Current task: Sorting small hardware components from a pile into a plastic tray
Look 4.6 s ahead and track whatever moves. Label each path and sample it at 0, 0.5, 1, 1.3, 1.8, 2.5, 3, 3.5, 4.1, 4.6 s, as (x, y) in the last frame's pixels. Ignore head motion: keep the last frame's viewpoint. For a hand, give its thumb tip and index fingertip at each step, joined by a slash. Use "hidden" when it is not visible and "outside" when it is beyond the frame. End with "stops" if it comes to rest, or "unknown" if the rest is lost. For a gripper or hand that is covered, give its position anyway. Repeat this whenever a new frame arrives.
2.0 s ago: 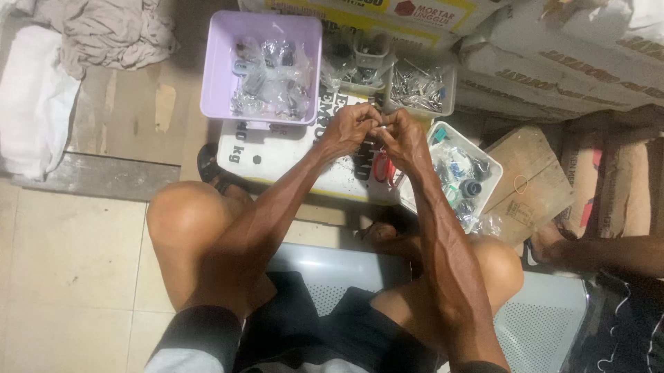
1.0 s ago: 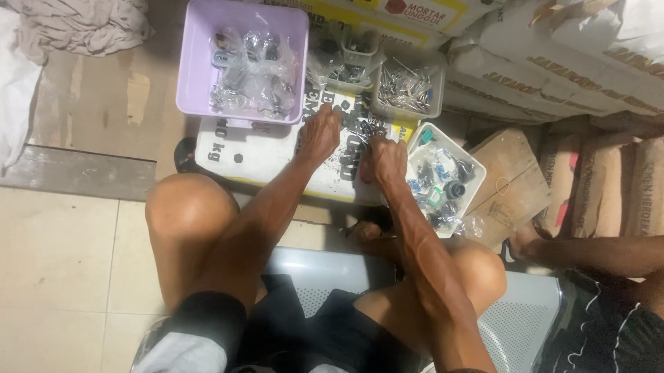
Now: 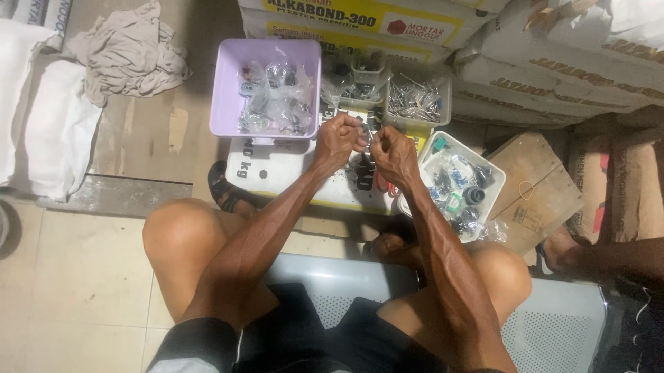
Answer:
small metal screw: hidden hidden hidden hidden hidden hidden (366, 148) (368, 146) (366, 130) (370, 119)
left hand: (358, 132)/(361, 126) (363, 132)/(365, 127) (366, 133)/(371, 129) (373, 137)/(377, 136) (330, 154)/(333, 149) (340, 149)/(341, 152) (354, 138)/(356, 134) (356, 145)/(362, 143) (358, 133)/(361, 126) (375, 133)/(371, 119)
right hand: (375, 142)/(375, 146) (376, 144)/(373, 147) (370, 138)/(378, 120) (373, 139)/(375, 131) (388, 148)/(390, 138) (377, 171)/(382, 160) (370, 156)/(374, 157) (370, 156)/(372, 161) (366, 136)/(366, 123) (376, 122)/(373, 116)

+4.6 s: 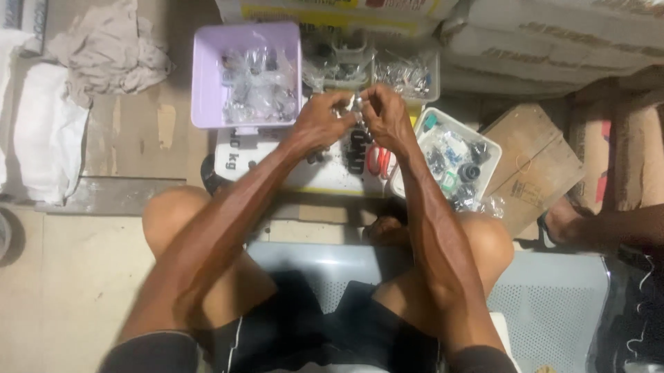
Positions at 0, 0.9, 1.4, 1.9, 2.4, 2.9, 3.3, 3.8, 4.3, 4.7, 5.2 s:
left hand: (362, 115)/(357, 101) (330, 134)/(335, 133) (341, 124)/(337, 126) (340, 108)/(341, 103) (345, 125)/(353, 121) (356, 108)/(359, 103) (354, 116)/(354, 112) (340, 148)/(338, 148) (328, 150)/(335, 148) (346, 143)/(348, 144) (354, 140)/(359, 145)
right hand: (363, 104)/(359, 98) (367, 140)/(369, 149) (364, 132)/(368, 131) (353, 120)/(356, 126) (360, 127)/(354, 128) (355, 106)/(354, 101) (372, 111)/(372, 109) (378, 131)/(374, 131) (374, 138)/(373, 139) (381, 128)/(385, 130) (387, 124)/(383, 122)

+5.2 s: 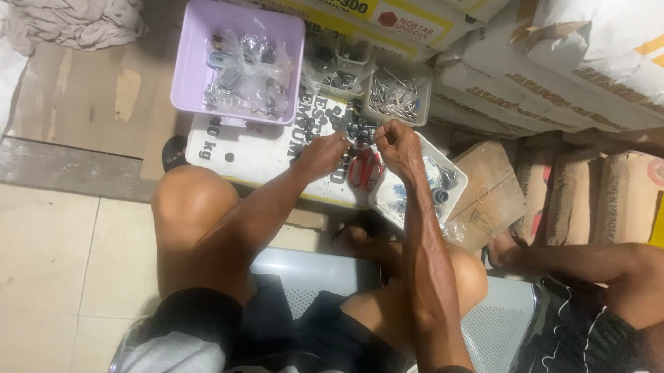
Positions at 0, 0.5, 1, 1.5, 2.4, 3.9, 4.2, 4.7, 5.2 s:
small metal screw: (375, 132) (353, 126) (348, 126) (350, 130) (349, 135) (350, 138) hidden hidden hidden
left hand: (341, 147)/(345, 153) (336, 124)/(336, 117) (334, 124)/(337, 117) (346, 133)/(351, 128) (341, 135)/(349, 143) (345, 134)/(345, 138) (326, 131)/(327, 133) (324, 153)/(324, 154) (334, 140)/(334, 137)
right hand: (379, 138)/(375, 136) (360, 134)/(353, 123) (355, 135)/(349, 126) (356, 129)/(353, 123) (350, 157)/(351, 152) (344, 145)/(349, 136) (348, 147)/(346, 136) (362, 137)/(366, 133) (365, 139)/(368, 144)

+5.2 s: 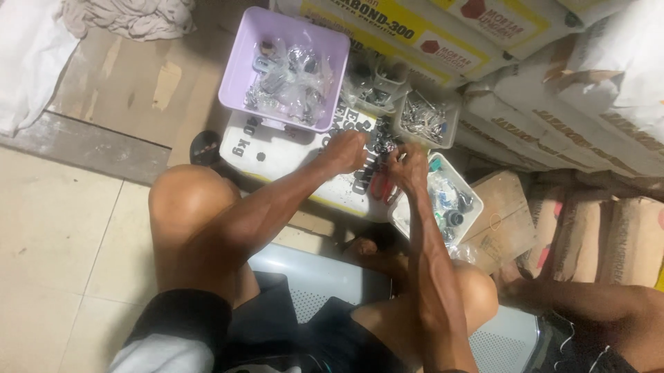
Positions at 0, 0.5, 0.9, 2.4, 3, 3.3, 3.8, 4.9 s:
small metal screw: hidden (395, 151) (386, 149) (399, 141) (392, 142) (379, 149) (388, 147) hidden
left hand: (363, 153)/(363, 150) (386, 150)/(388, 149) (377, 142)/(374, 144) (383, 151)/(388, 155) (381, 146)/(380, 150) (369, 154)/(367, 155) (383, 141)/(382, 142) (347, 160)/(350, 160)
right hand: (392, 155)/(394, 160) (397, 149)/(397, 144) (391, 151)/(393, 154) (403, 143)/(405, 137) (394, 147)/(397, 136) (378, 159)/(384, 152) (380, 155)/(382, 145) (389, 168)/(387, 160)

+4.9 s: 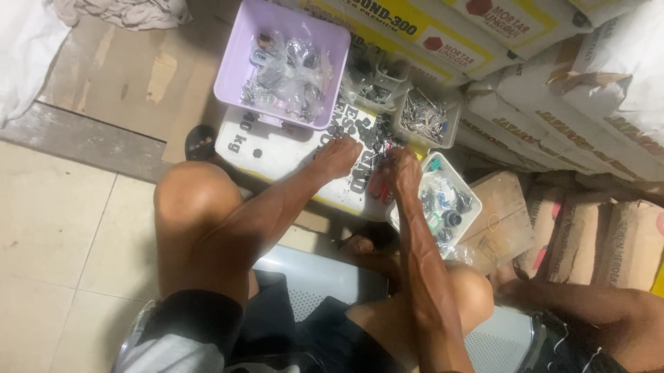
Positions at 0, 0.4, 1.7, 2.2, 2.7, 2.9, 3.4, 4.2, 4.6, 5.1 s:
left hand: (346, 159)/(349, 158) (346, 158)/(348, 160) (376, 149)/(373, 154) (387, 140)/(385, 133) (347, 151)/(347, 146) (346, 153)/(346, 152) (346, 162)/(349, 161) (379, 146)/(377, 146) (376, 150)/(373, 152) (389, 141)/(388, 128)
right hand: (389, 166)/(387, 159) (388, 170)/(389, 162) (386, 159)/(390, 150) (393, 149)/(398, 139) (380, 166)/(382, 157) (377, 169)/(381, 166) (373, 157)/(377, 149) (398, 148)/(398, 141) (387, 154)/(385, 149) (389, 150)/(391, 144)

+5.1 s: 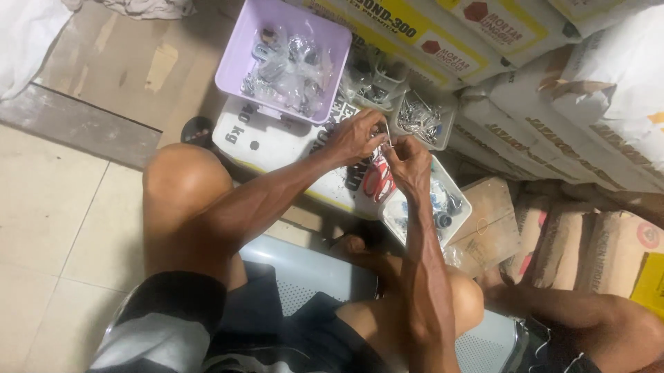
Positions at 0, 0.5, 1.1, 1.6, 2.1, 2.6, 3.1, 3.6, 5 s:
small metal screw: hidden hidden hidden hidden (399, 151) (398, 141) (386, 140) (385, 139) (378, 153)
left hand: (386, 139)/(385, 126) (372, 140)/(372, 141) (350, 144)/(351, 135) (355, 148)/(352, 144) (386, 139)/(389, 143) (395, 137)/(393, 137) (384, 129)/(385, 134) (383, 134)/(380, 141) (375, 151)/(371, 160)
right hand: (385, 147)/(388, 143) (383, 160)/(388, 161) (388, 138)/(389, 140) (390, 144)/(388, 148) (401, 153)/(399, 152) (401, 145)/(402, 145) (385, 145)/(386, 134) (383, 145)/(388, 142) (378, 159)/(380, 153)

